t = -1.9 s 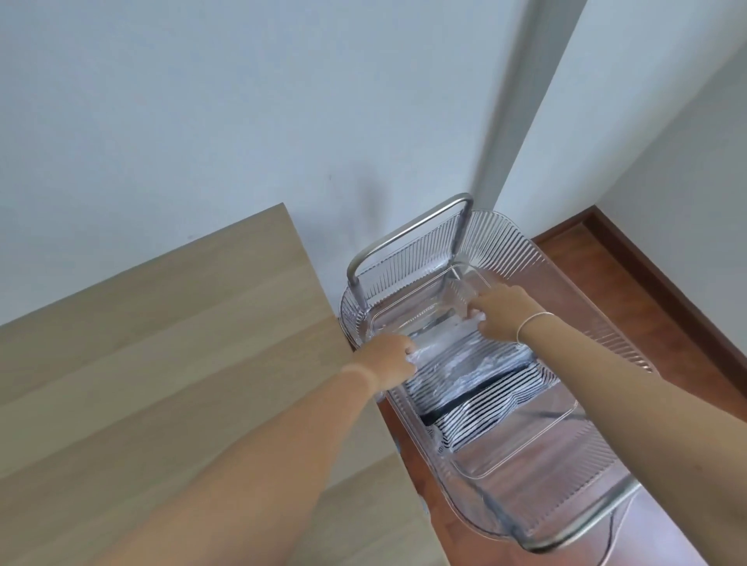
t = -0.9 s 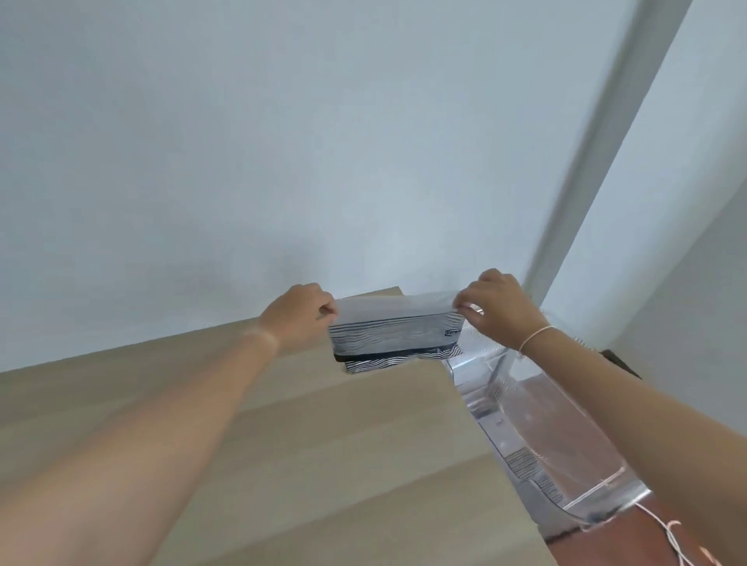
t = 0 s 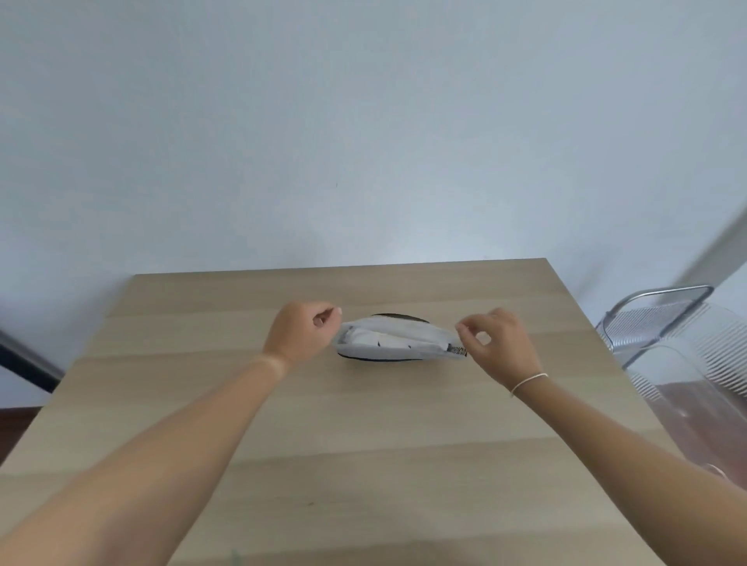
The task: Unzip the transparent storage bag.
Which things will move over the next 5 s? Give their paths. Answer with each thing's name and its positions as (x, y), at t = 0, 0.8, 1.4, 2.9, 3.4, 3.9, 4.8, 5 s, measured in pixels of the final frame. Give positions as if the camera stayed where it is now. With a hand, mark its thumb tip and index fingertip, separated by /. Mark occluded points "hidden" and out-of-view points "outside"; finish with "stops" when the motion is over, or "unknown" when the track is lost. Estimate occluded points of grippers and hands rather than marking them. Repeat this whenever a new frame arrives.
transparent zip storage bag with black strip: (397, 340) (400, 385) (398, 365) (401, 388) (400, 384) (380, 377) (408, 378) (406, 374)
left hand: (335, 311)/(324, 331) (368, 366)/(371, 356) (377, 328)/(380, 327) (397, 344)/(403, 337) (382, 325)/(379, 335) (366, 321)/(376, 322) (408, 325)/(412, 328) (404, 318)/(411, 323)
right hand: (462, 328)/(461, 335) (408, 360)/(401, 350) (416, 326)/(416, 332) (415, 335)/(416, 342) (436, 341)/(440, 342) (437, 348)/(445, 349) (427, 323)/(428, 325) (431, 332)/(432, 324)

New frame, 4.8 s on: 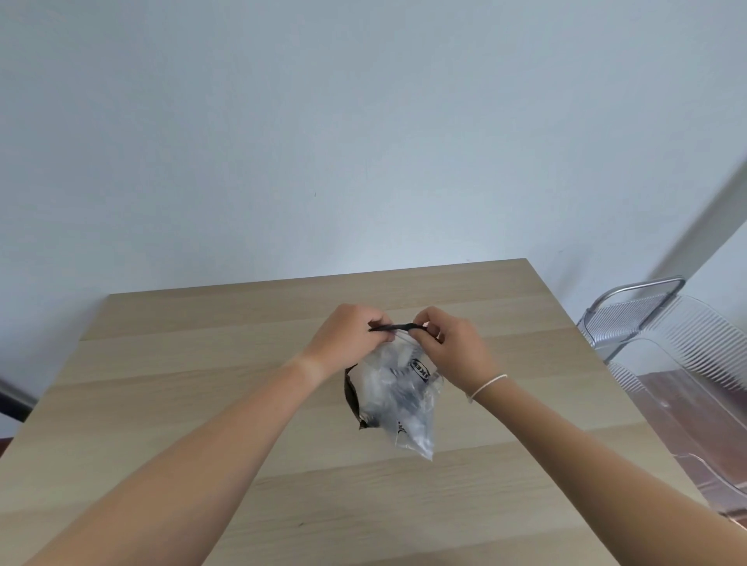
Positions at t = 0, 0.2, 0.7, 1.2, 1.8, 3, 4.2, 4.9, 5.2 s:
transparent zip storage bag with black strip: (394, 389) (392, 385) (403, 390) (395, 380) (408, 373) (415, 349) (405, 362) (388, 354) (383, 353)
left hand: (393, 335)/(396, 338) (388, 328)/(394, 333) (391, 327)/(402, 318) (379, 318)/(394, 316) (392, 310)/(406, 308) (362, 306)/(370, 308) (397, 311)/(409, 308) (372, 298)/(388, 294) (360, 295)/(376, 295)
right hand: (411, 332)/(412, 334) (415, 340)/(416, 333) (413, 325)/(420, 328) (424, 349)/(425, 347) (408, 323)/(410, 321) (457, 322)/(452, 322) (446, 317)/(447, 325) (446, 321)/(449, 330) (461, 339)/(438, 310)

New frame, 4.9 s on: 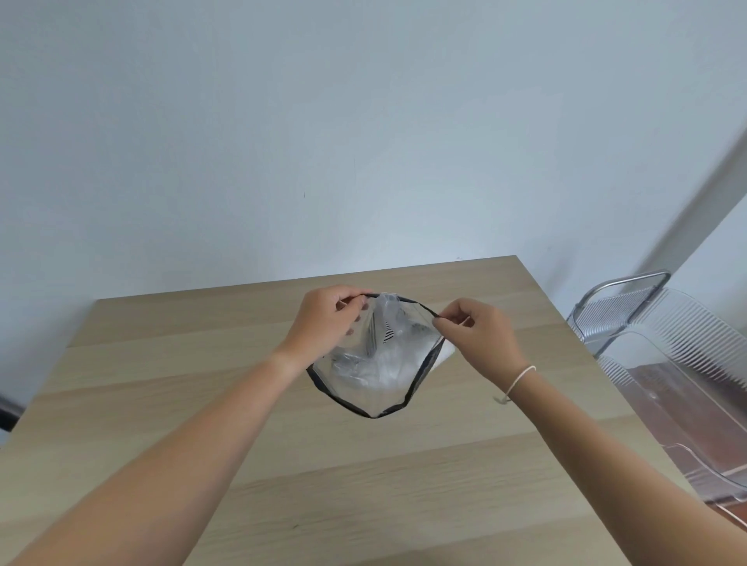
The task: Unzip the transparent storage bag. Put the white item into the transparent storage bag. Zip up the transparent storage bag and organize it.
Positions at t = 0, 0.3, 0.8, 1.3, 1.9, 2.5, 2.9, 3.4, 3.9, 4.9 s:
transparent zip storage bag with black strip: (378, 354) (374, 352) (381, 348) (392, 351) (401, 348) (411, 327) (402, 327) (397, 314) (384, 328) (384, 321)
left hand: (362, 298)/(378, 294) (350, 295)/(365, 294) (359, 294)/(377, 270) (396, 310)/(396, 307) (401, 291)/(409, 290) (365, 354)/(364, 341) (359, 334)/(339, 349) (342, 342)/(329, 352) (377, 305)/(378, 291) (330, 274)/(337, 273)
right hand: (436, 319)/(438, 328) (451, 337)/(427, 308) (417, 321)/(420, 324) (424, 322)/(427, 328) (414, 335)/(416, 302) (461, 281)/(459, 284) (429, 289)/(429, 265) (418, 236)/(425, 253) (382, 261)/(390, 267) (438, 284)/(455, 283)

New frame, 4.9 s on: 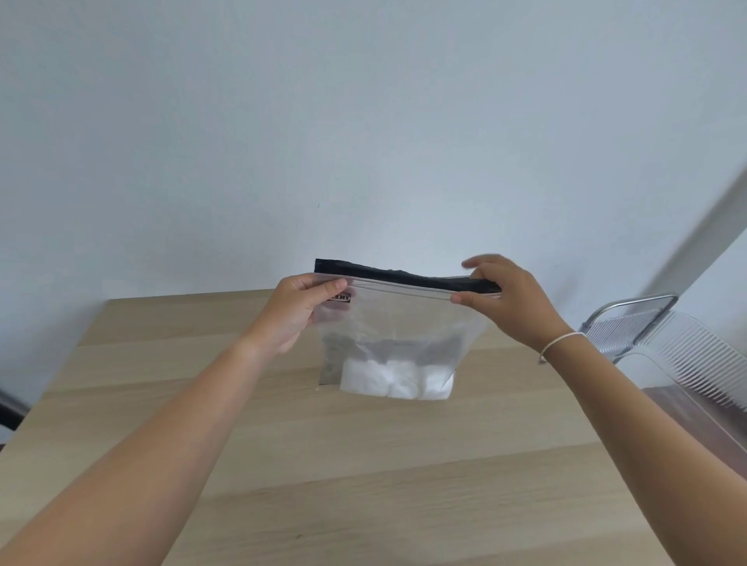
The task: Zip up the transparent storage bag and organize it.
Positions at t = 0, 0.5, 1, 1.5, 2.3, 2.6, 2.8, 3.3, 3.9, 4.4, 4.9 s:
transparent zip storage bag with black strip: (397, 333) (396, 335) (400, 331) (390, 335) (383, 344) (382, 345) (377, 344) (380, 345) (384, 346) (387, 351) (387, 353)
left hand: (345, 284)/(353, 283) (327, 301)/(332, 295) (405, 298)/(402, 286) (407, 288)/(404, 288) (407, 287)/(400, 288) (405, 287)/(392, 294) (404, 291)/(390, 296) (405, 282)/(391, 293) (405, 283)/(400, 293) (403, 299)/(378, 306) (407, 302)/(393, 306)
right hand: (452, 298)/(468, 297) (482, 285)/(491, 268) (443, 263)/(445, 244) (429, 275)/(432, 273) (422, 279)/(421, 279) (421, 280)/(420, 280) (419, 283)/(420, 285) (421, 281)/(424, 279) (424, 278)/(429, 281) (431, 281)/(437, 280) (429, 284)/(435, 291)

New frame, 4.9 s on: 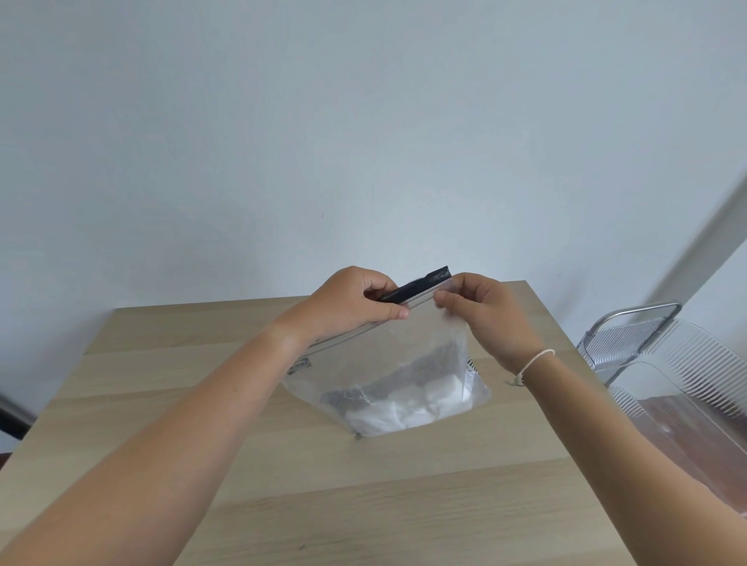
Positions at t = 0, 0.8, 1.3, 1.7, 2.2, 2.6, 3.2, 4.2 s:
transparent zip storage bag with black strip: (391, 362) (393, 356) (408, 343) (403, 345) (405, 342) (403, 347) (412, 352) (425, 359)
left hand: (410, 312)/(397, 315) (407, 321)/(393, 322) (402, 321)/(391, 323) (403, 327)/(389, 328) (395, 327)/(385, 326) (396, 329)/(385, 329) (373, 323)/(367, 327) (396, 297)/(403, 293)
right hand: (432, 294)/(438, 301) (419, 311)/(425, 309) (440, 298)/(446, 299) (442, 290)/(448, 299) (457, 286)/(458, 299) (456, 292)/(452, 298) (484, 295)/(481, 301) (442, 308)/(441, 316)

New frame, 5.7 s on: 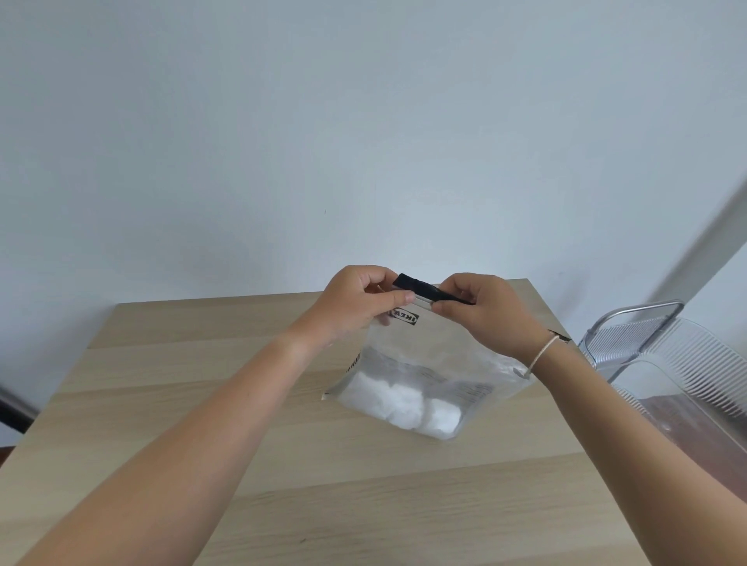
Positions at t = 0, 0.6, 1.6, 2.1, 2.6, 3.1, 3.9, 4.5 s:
transparent zip storage bag with black strip: (427, 364) (425, 363) (424, 367) (421, 373) (414, 374) (413, 367) (405, 344) (400, 354)
left hand: (415, 295)/(413, 296) (403, 290)/(408, 290) (405, 327)/(401, 323) (398, 333)/(386, 331) (399, 331)/(393, 332) (367, 322)/(358, 322) (345, 311)/(328, 275) (351, 388)/(346, 365)
right hand: (431, 304)/(441, 311) (437, 320)/(452, 326) (438, 324)/(447, 328) (442, 335)/(450, 336) (452, 339)/(459, 337) (478, 322)/(498, 331) (473, 319)/(490, 293) (443, 390)/(447, 361)

